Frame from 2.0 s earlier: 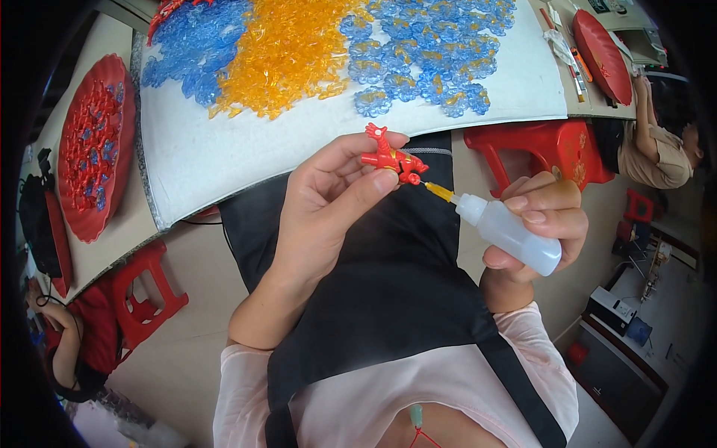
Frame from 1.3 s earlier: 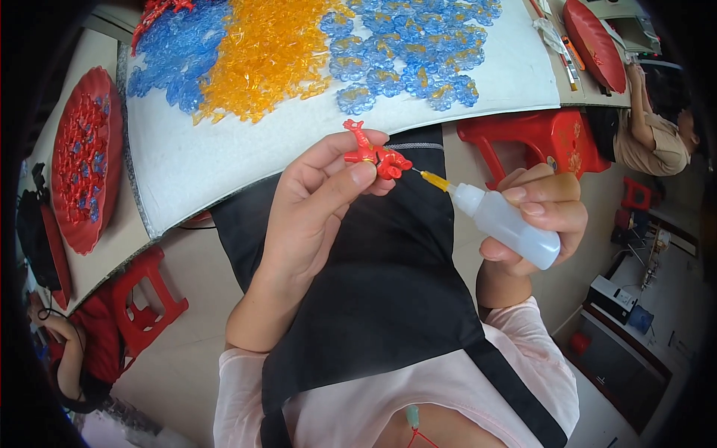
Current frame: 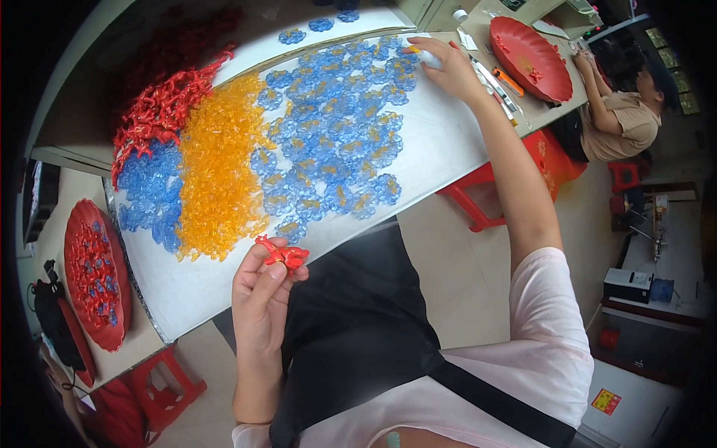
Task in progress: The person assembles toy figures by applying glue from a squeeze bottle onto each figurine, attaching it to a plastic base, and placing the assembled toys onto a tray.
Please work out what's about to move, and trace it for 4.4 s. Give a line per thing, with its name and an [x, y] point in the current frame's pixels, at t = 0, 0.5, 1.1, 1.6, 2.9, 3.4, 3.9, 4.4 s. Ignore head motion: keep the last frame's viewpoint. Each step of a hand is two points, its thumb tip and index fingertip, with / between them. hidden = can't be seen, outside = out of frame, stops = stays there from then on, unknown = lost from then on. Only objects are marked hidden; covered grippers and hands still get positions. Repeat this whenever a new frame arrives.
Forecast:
white squeeze glue bottle with yellow nozzle: [427, 57] [468, 140] [467, 236] [432, 285] [433, 292] [431, 283] stops
red toy figurine: [285, 254] [305, 257] [331, 270] [349, 282] [357, 280] [358, 278] [365, 274] [365, 269]
blue plastic base with amber peg: [408, 53] [447, 131] [432, 232] [388, 299] [388, 299] [390, 296] [391, 297] [392, 289]
left hand: [277, 265]/[282, 241] [297, 266]/[302, 242] [318, 278]/[333, 254] [343, 293]/[357, 270] [349, 286]/[365, 270] [352, 286]/[366, 267] [362, 280]/[371, 266] [371, 285]/[376, 262]
right hand: [424, 60]/[418, 48] [453, 140]/[455, 125] [433, 235]/[440, 224] [395, 299]/[394, 291] [403, 295]/[391, 292] [400, 291]/[383, 286] [404, 295]/[390, 287] [402, 287]/[389, 279]

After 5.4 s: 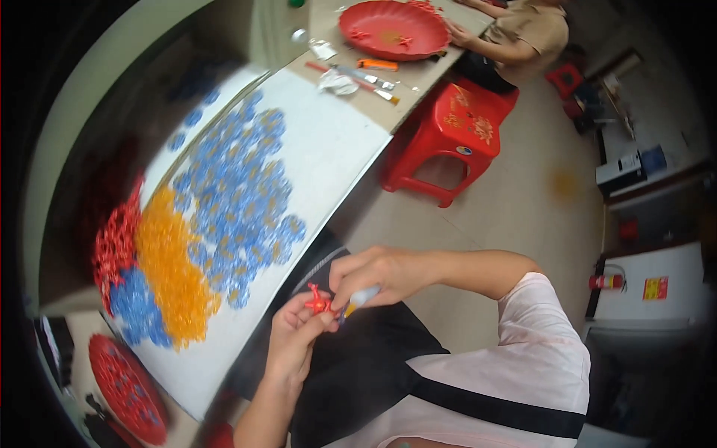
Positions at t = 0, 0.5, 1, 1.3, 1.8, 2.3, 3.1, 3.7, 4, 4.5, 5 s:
white squeeze glue bottle with yellow nozzle: [362, 297] [398, 281] [407, 263] [409, 259] [404, 263] [421, 221] [463, 28] [461, 28] [464, 27] [418, 83] [370, 152]
red toy figurine: [318, 301] [347, 278] [355, 259] [356, 256] [353, 257] [359, 213] [323, 183] [329, 184] [330, 185] [325, 150] [292, 152]
blue plastic base with amber peg: [341, 316] [377, 291] hidden hidden hidden [390, 221] [342, 185] [348, 186] [350, 187] [346, 152] [311, 148]
small red and gold toy head: hidden hidden hidden hidden hidden hidden hidden hidden hidden [392, 86] [330, 154]
left hand: [330, 315]/[327, 296] [360, 292]/[353, 271] [370, 272]/[360, 252] [370, 268]/[360, 248] [367, 273]/[359, 249] [372, 227]/[364, 204] [334, 189]/[313, 175] [340, 191]/[320, 177] [341, 192]/[322, 178] [336, 162]/[318, 142] [302, 159]/[296, 144]
right hand: [357, 308]/[340, 307] [388, 287]/[383, 281] [396, 266]/[388, 256] [398, 262]/[396, 255] [396, 266]/[391, 258] [406, 226]/[399, 204] [455, 30]/[459, 24] [453, 30]/[456, 27] [454, 29]/[459, 29] [399, 90]/[392, 81] [339, 161]/[340, 147]

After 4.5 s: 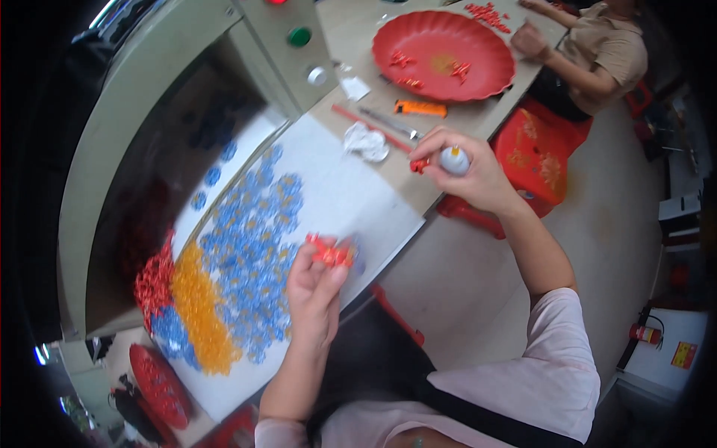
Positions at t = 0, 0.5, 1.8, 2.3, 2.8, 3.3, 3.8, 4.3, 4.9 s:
white squeeze glue bottle with yellow nozzle: [454, 160] [380, 260] [392, 261] [395, 260] [400, 273] [417, 248] [388, 290] [425, 277] [448, 257]
red toy figurine: [330, 253] [295, 255] [296, 261] [301, 254] [297, 258] [285, 262] [279, 265] [283, 258] [353, 223]
blue plastic base with amber peg: [355, 255] [315, 251] [318, 256] [322, 252] [316, 254] [303, 261] [297, 262] [302, 259] [379, 223]
small red and gold toy head: [419, 165] [336, 258] [344, 261] [346, 259] [360, 248] [369, 241] [359, 250] [405, 226] [402, 233]
left hand: [341, 270]/[325, 240] [303, 267]/[302, 241] [302, 275]/[302, 240] [311, 269]/[310, 242] [306, 272]/[303, 246] [293, 279]/[289, 252] [287, 279]/[284, 253] [291, 278]/[288, 248] [362, 237]/[363, 208]
right hand: [428, 169]/[420, 157] [347, 265]/[347, 253] [353, 266]/[358, 258] [356, 265]/[361, 258] [368, 255]/[374, 251] [379, 248]/[386, 242] [367, 261]/[369, 262] [412, 244]/[414, 237] [409, 243]/[418, 242]

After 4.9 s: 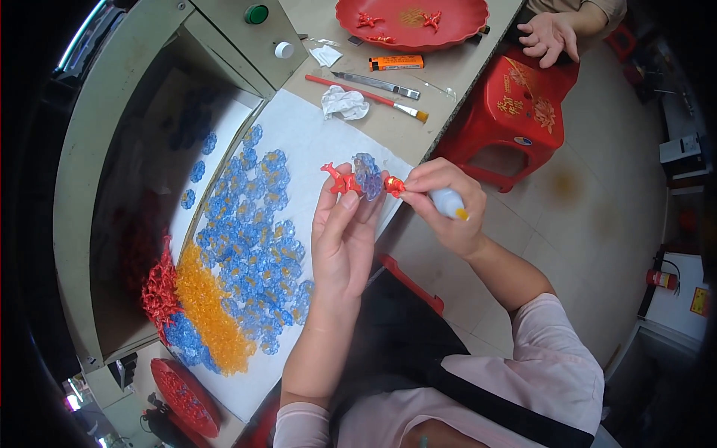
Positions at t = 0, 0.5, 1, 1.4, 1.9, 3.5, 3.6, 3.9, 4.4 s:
white squeeze glue bottle with yellow nozzle: [448, 203] [431, 226] [429, 215] [429, 212] [415, 236] [567, 114] [553, 125] [388, 301] [329, 364]
red toy figurine: [341, 181] [338, 185] [337, 187] [335, 191] [333, 193] [310, 258] [308, 262] [296, 305] [277, 347]
blue plastic base with amber peg: [367, 177] [363, 179] [360, 180] [360, 184] [361, 187] [336, 246] [334, 251] [323, 297] [296, 350]
small red and gold toy head: [394, 185] [389, 187] [384, 185] [381, 185] [379, 189] hidden hidden hidden hidden
left hand: [351, 194]/[349, 165] [348, 197]/[344, 169] [347, 199]/[341, 172] [343, 203]/[338, 173] [346, 204]/[337, 176] [325, 266]/[304, 243] [323, 272]/[302, 249] [315, 315]/[294, 295] [293, 354]/[272, 340]
right hand: [404, 194]/[412, 190] [399, 197]/[406, 191] [392, 198]/[398, 192] [388, 195]/[393, 183] [390, 206]/[389, 195] [556, 92]/[556, 83] [530, 108]/[529, 98] [359, 308]/[330, 281] [310, 357]/[275, 351]

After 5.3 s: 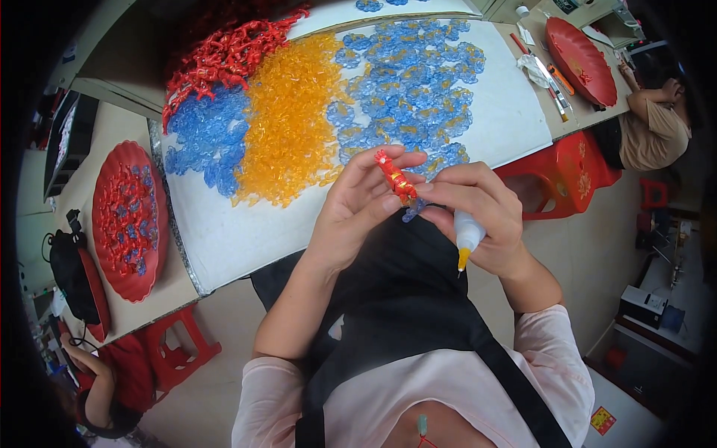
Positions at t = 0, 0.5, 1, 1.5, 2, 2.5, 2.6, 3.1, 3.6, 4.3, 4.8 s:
white squeeze glue bottle with yellow nozzle: [468, 230] [485, 204] [482, 216] [520, 114] [506, 104] stops
red toy figurine: [397, 179] [408, 180] [409, 180] [406, 170] [402, 176] [392, 169] [389, 171] [386, 176] [409, 194] stops
blue plastic base with amber peg: [413, 209] [435, 205] [435, 201] [435, 179] [434, 183] [425, 169] [421, 171] [416, 168] [441, 207] [435, 211] [432, 212]
left hand: [401, 197]/[400, 146] [409, 202]/[405, 159] [409, 193]/[411, 164] [404, 182]/[404, 161] [403, 184]/[403, 163] [396, 174]/[391, 162] [395, 173]/[389, 164] [395, 175]/[396, 164] [417, 198]/[427, 181] [412, 203]/[430, 183] [410, 202]/[428, 177]
right hand: [428, 212]/[426, 188] [438, 211]/[442, 179] [443, 205]/[447, 186] [502, 109]/[507, 104] [489, 100]/[498, 91] [483, 112]/[497, 86] [483, 111]/[500, 85] [496, 114]/[526, 89] [428, 228]/[438, 187] [422, 231]/[435, 192] [419, 230]/[434, 191]

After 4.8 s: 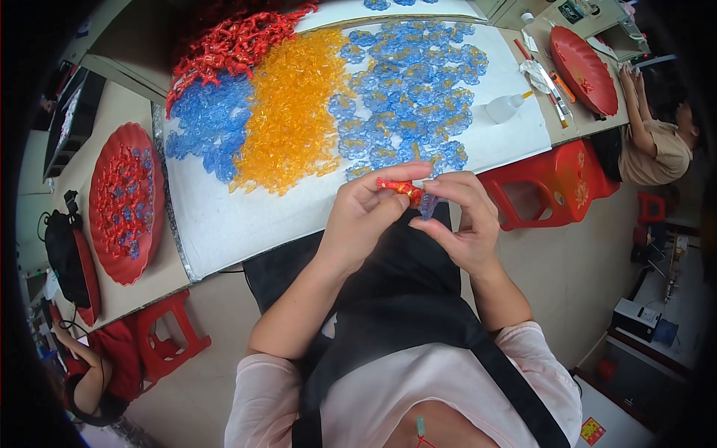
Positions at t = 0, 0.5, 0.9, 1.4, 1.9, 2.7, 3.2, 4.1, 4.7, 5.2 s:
white squeeze glue bottle with yellow nozzle: [504, 108] [504, 108] [504, 108] [504, 108] [504, 108] [504, 108] [504, 108] [504, 112] [497, 196] [491, 232]
red toy figurine: [402, 189] [403, 188] [404, 192] [402, 191] [403, 191] [117, 258] hidden hidden hidden hidden
blue plastic base with amber peg: [428, 206] [431, 206] [433, 215] [422, 217] [422, 212] [130, 255] hidden hidden hidden hidden
red toy figurine: hidden hidden hidden hidden hidden hidden hidden [318, 14] [370, 200] [370, 207]
left hand: [406, 196]/[425, 171] [408, 203]/[406, 175] [410, 209]/[407, 187] [401, 198]/[404, 173] [395, 195]/[404, 167] [125, 256]/[117, 247] [120, 230]/[111, 214] [325, 21]/[317, 9] [368, 207]/[359, 169] [363, 216]/[369, 186]
right hand: [414, 225]/[431, 185] [435, 219]/[439, 175] [433, 224]/[428, 191] [420, 224]/[425, 196] [427, 218]/[440, 196] [529, 171]/[532, 155] [549, 149]/[563, 141] [497, 120]/[510, 109] [497, 208]/[495, 171] [496, 251]/[510, 207]

